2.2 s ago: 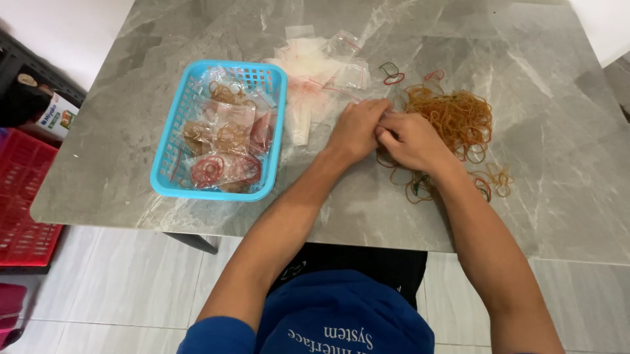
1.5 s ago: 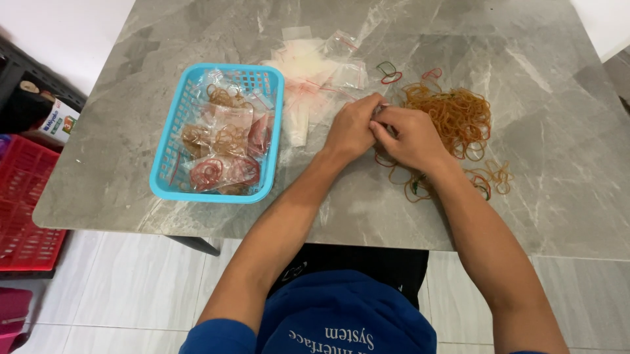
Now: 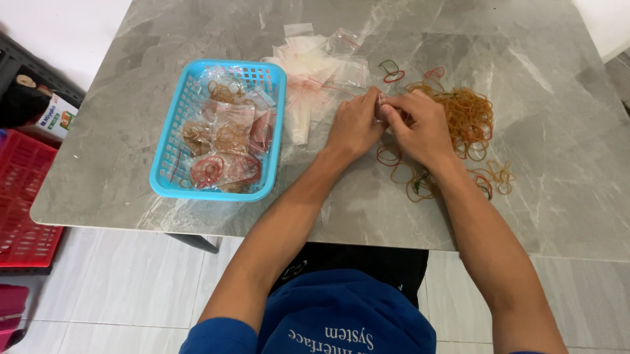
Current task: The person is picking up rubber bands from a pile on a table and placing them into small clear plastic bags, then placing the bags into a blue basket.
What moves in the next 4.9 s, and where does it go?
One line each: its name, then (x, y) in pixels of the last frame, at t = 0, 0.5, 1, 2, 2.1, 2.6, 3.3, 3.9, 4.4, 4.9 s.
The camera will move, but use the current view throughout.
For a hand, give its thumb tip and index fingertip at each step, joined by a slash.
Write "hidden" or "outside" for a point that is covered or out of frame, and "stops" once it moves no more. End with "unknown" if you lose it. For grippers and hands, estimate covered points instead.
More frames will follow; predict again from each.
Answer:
small clear zip bag: (380, 106) (379, 107) (384, 104) (381, 106) (381, 107) (380, 106) (381, 102) (367, 92) (369, 89) (371, 84)
left hand: (388, 119)/(379, 103) (384, 119)/(379, 103) (389, 124)/(387, 93) (388, 111)/(387, 107) (387, 108)/(387, 109) (390, 115)/(385, 99) (392, 107)/(387, 101) (374, 94)/(367, 92) (381, 100)/(361, 75) (381, 99)/(363, 71)
right hand: (385, 107)/(381, 102) (387, 113)/(380, 103) (390, 101)/(386, 91) (393, 106)/(389, 102) (393, 105)/(389, 103) (392, 101)/(394, 99) (392, 101)/(393, 102) (415, 94)/(419, 97) (399, 133)/(405, 124) (406, 112)/(407, 109)

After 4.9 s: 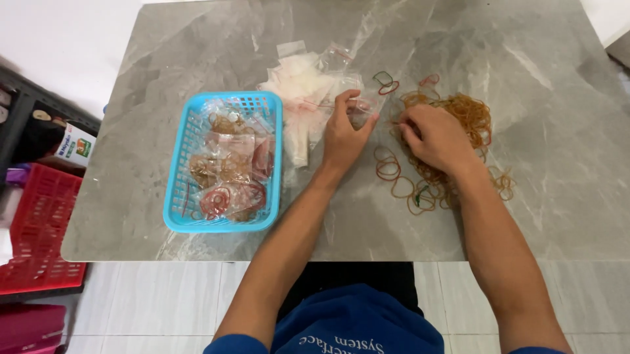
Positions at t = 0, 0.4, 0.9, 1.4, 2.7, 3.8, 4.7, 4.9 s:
small clear zip bag: (365, 104) (368, 109) (378, 125) (381, 129) (386, 131) (382, 131) (390, 126) (384, 122)
small bunch of tan rubber bands: (399, 122) (401, 123) (386, 133) (379, 131) hidden hidden (385, 134) (376, 132)
left hand: (377, 118)/(357, 93) (384, 121)/(364, 93) (384, 135)/(388, 112) (383, 137)/(392, 117) (384, 140)/(393, 121) (383, 140)/(390, 117) (381, 121)/(381, 119) (377, 118)/(372, 117)
right hand: (402, 127)/(403, 124) (403, 121)/(402, 117) (393, 131)/(384, 127) (378, 143)/(385, 143) (374, 142)/(388, 150) (385, 122)/(385, 136) (394, 118)/(391, 118) (397, 115)/(401, 110)

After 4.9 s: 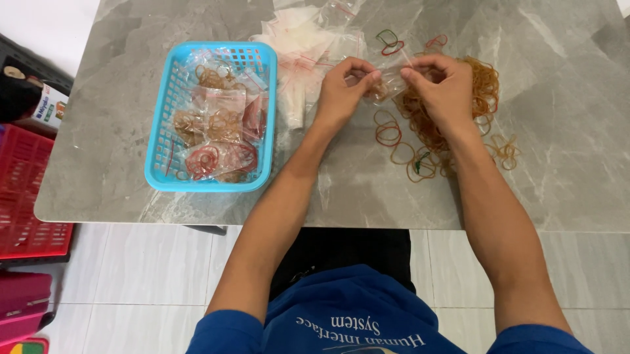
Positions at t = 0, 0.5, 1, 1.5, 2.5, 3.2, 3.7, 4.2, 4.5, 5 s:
small clear zip bag: (387, 79) (389, 83) (368, 98) (375, 96) (380, 94) (380, 90) (380, 88) (385, 83) (380, 57) (216, 136)
small bunch of tan rubber bands: (378, 89) (383, 95) (373, 99) (363, 103) hidden hidden hidden (365, 86) (311, 106) (210, 143)
left hand: (380, 74)/(374, 73) (380, 68)/(376, 75) (365, 59)/(346, 91) (369, 62)/(347, 94) (376, 69)/(364, 92) (382, 72)/(370, 87) (379, 74)/(371, 86) (378, 72)/(366, 85) (375, 58)/(367, 72) (200, 121)/(185, 122)
right hand: (402, 71)/(406, 65) (402, 64)/(402, 71) (368, 91)/(375, 100) (382, 79)/(385, 89) (388, 79)/(389, 86) (381, 86)/(384, 94) (380, 86)/(386, 96) (399, 65)/(399, 74) (403, 67)/(396, 104) (363, 104)/(368, 104)

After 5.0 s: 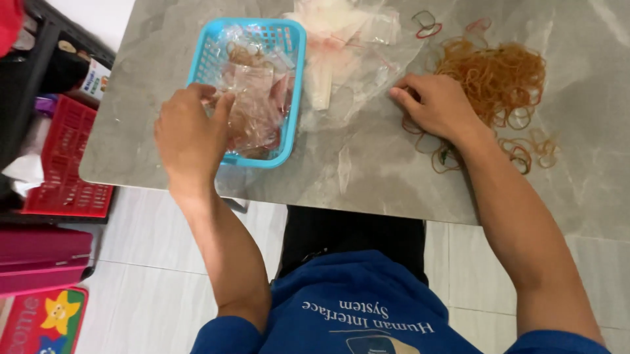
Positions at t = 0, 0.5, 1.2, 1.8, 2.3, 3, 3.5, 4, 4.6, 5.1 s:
small clear zip bag: (242, 116) (254, 102) (271, 81) stops
small bunch of tan rubber bands: (236, 122) (251, 105) (272, 81) stops
small clear zip bag: (376, 81) (376, 81) (376, 81) (395, 76) (408, 72) (404, 72) (408, 73) (405, 69) (410, 70) (412, 68)
left hand: (228, 98)/(213, 98) (269, 127)/(270, 91) (269, 100)/(247, 55) (433, 78)/(425, 67) (404, 68)/(408, 60) (395, 76)/(394, 76) (401, 64)/(416, 58) (400, 69)/(404, 53) (413, 69)/(413, 67) (411, 68)/(411, 72)
right hand: (392, 91)/(397, 91) (393, 100)/(394, 99) (394, 99)/(393, 96) (394, 93)/(389, 72) (411, 91)/(413, 84) (410, 84)/(414, 76) (411, 81)/(416, 66) (413, 72)/(418, 67) (413, 71)/(419, 76) (416, 66)/(428, 69)

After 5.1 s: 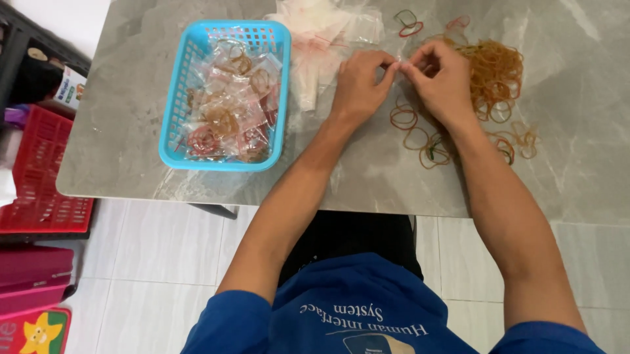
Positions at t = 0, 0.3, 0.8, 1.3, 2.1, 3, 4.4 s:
small clear zip bag: (397, 65) (392, 71) (391, 75) (391, 77) (404, 62) (406, 69) (403, 78)
left hand: (397, 65)/(396, 69) (393, 68)/(396, 71) (393, 73)/(390, 81) (390, 78)/(386, 85) (400, 77)/(399, 56) (416, 92)/(413, 45) (409, 79)/(409, 65)
right hand: (400, 63)/(413, 66) (397, 72)/(401, 74) (395, 75)/(397, 73) (398, 80)/(392, 77) (418, 63)/(415, 59) (412, 62)/(411, 59) (407, 75)/(392, 92)

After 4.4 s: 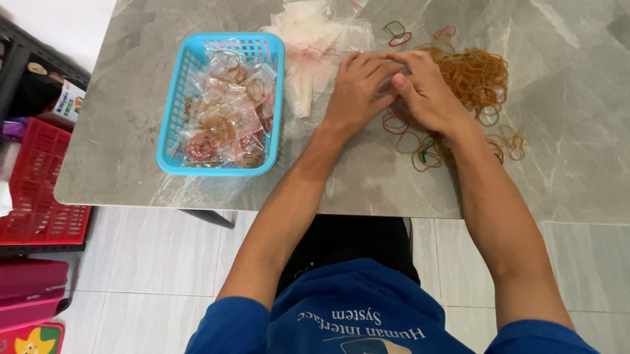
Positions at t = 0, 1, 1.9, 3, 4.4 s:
small clear zip bag: (394, 83) (396, 85) (395, 74) (402, 73) (413, 63)
left hand: (400, 83)/(400, 70) (399, 99)/(396, 79) (399, 97)/(402, 54) (401, 81)/(401, 66) (403, 93)/(403, 60)
right hand: (397, 79)/(384, 96) (399, 71)/(380, 63) (403, 64)/(380, 65) (411, 60)/(415, 89) (437, 50)/(410, 86)

